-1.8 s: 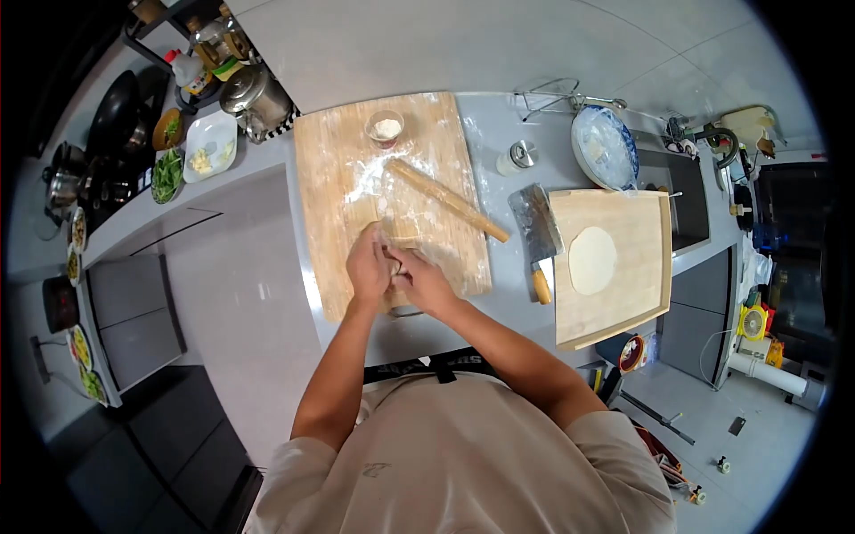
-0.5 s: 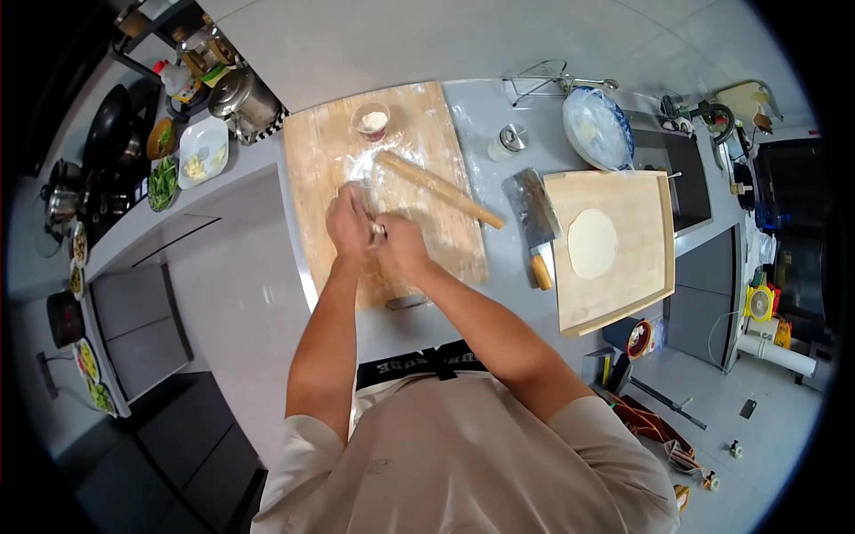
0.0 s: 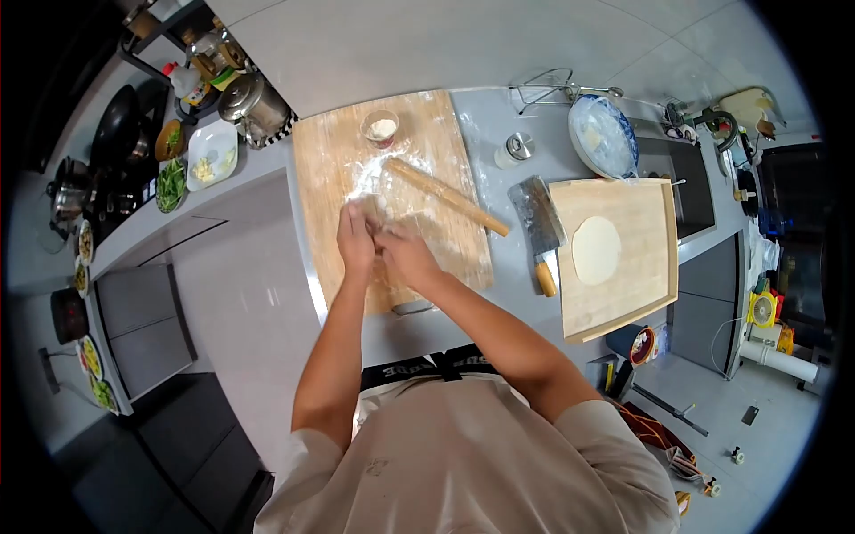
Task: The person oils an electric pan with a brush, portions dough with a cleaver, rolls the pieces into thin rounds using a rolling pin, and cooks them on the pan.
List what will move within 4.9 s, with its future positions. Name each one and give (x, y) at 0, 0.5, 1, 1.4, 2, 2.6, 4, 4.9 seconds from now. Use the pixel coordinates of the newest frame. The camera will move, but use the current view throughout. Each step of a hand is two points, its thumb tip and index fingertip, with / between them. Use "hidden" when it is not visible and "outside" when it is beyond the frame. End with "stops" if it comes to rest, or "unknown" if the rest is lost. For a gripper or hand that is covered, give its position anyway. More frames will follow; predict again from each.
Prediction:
small dough ball: (375, 240) (388, 254) (375, 232) (370, 231) (343, 249) (346, 240) (343, 255) (349, 241)
small cup of flour: (381, 128) (381, 128) (381, 128) (381, 128) (381, 128) (371, 136) (351, 291) (361, 178)
left hand: (355, 208)/(367, 203) (365, 220)/(369, 216) (350, 192)/(353, 189) (355, 192)/(358, 188) (354, 254)/(340, 236) (352, 248)/(333, 217) (365, 307)/(339, 286) (358, 266)/(347, 231)
right hand: (385, 250)/(375, 243) (388, 261)/(383, 250) (380, 238)/(378, 231) (375, 243)/(373, 227) (364, 196)/(354, 175) (382, 155)/(374, 152) (393, 227)/(393, 210) (372, 175)/(379, 180)

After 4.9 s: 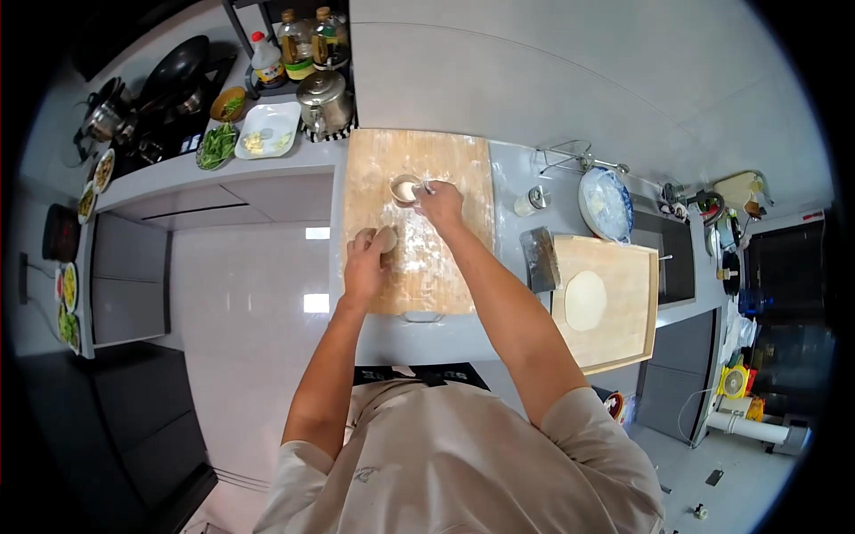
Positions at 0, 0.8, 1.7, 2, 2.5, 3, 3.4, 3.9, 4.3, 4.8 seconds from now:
small dough ball: (385, 240) hidden (423, 256) (423, 256) hidden hidden hidden hidden hidden hidden
black electric pan lid: hidden hidden hidden (735, 274) (735, 274) (735, 274) (735, 274) (739, 274) (755, 262) (753, 252)
left hand: (388, 264)/(388, 230) (367, 258)/(361, 238) (540, 318)/(552, 302) (652, 380)/(660, 372) (710, 362)/(715, 357) (741, 322)/(746, 319) (744, 294)/(749, 288) (745, 274)/(749, 268) (758, 261)/(764, 256) (761, 256)/(765, 250)
right hand: (419, 190)/(422, 197) (398, 280)/(406, 242) (565, 345)/(579, 332) (643, 413)/(646, 406) (697, 395)/(698, 390) (734, 344)/(734, 341) (745, 304)/(746, 300) (745, 289)/(745, 286) (770, 270)/(769, 273) (769, 261)/(769, 262)

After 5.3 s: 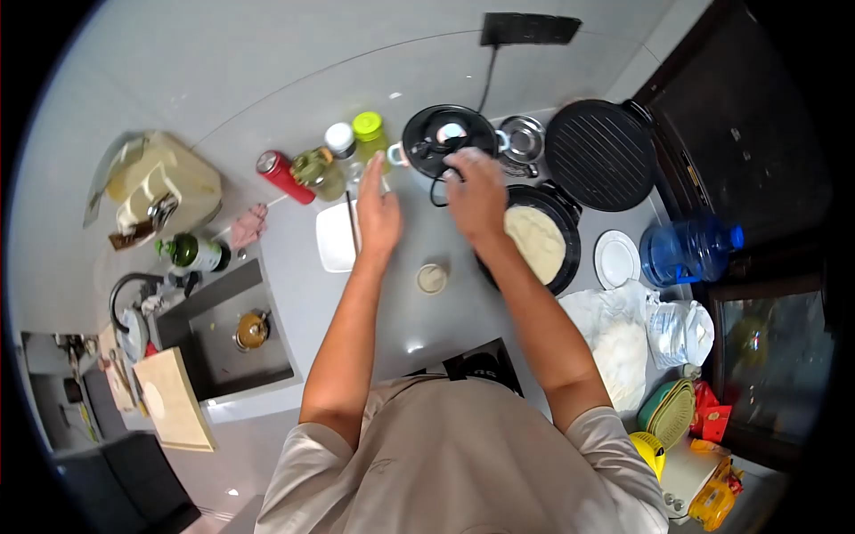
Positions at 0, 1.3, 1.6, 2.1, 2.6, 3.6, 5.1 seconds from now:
pair of wooden chopsticks: (351, 223) (588, 301) (606, 289) (606, 271) (605, 271) (573, 313) (338, 250)
left hand: (385, 197)/(382, 155) (496, 257)/(518, 239) (543, 241)/(553, 234) (556, 228)/(568, 225) (554, 226)/(567, 227) (499, 272)/(511, 255) (312, 276)/(314, 258)
right hand: (450, 175)/(451, 158) (602, 311)/(599, 303) (618, 295)/(616, 289) (616, 278)/(611, 272) (621, 276)/(614, 270) (589, 322)/(583, 316) (341, 274)/(335, 263)

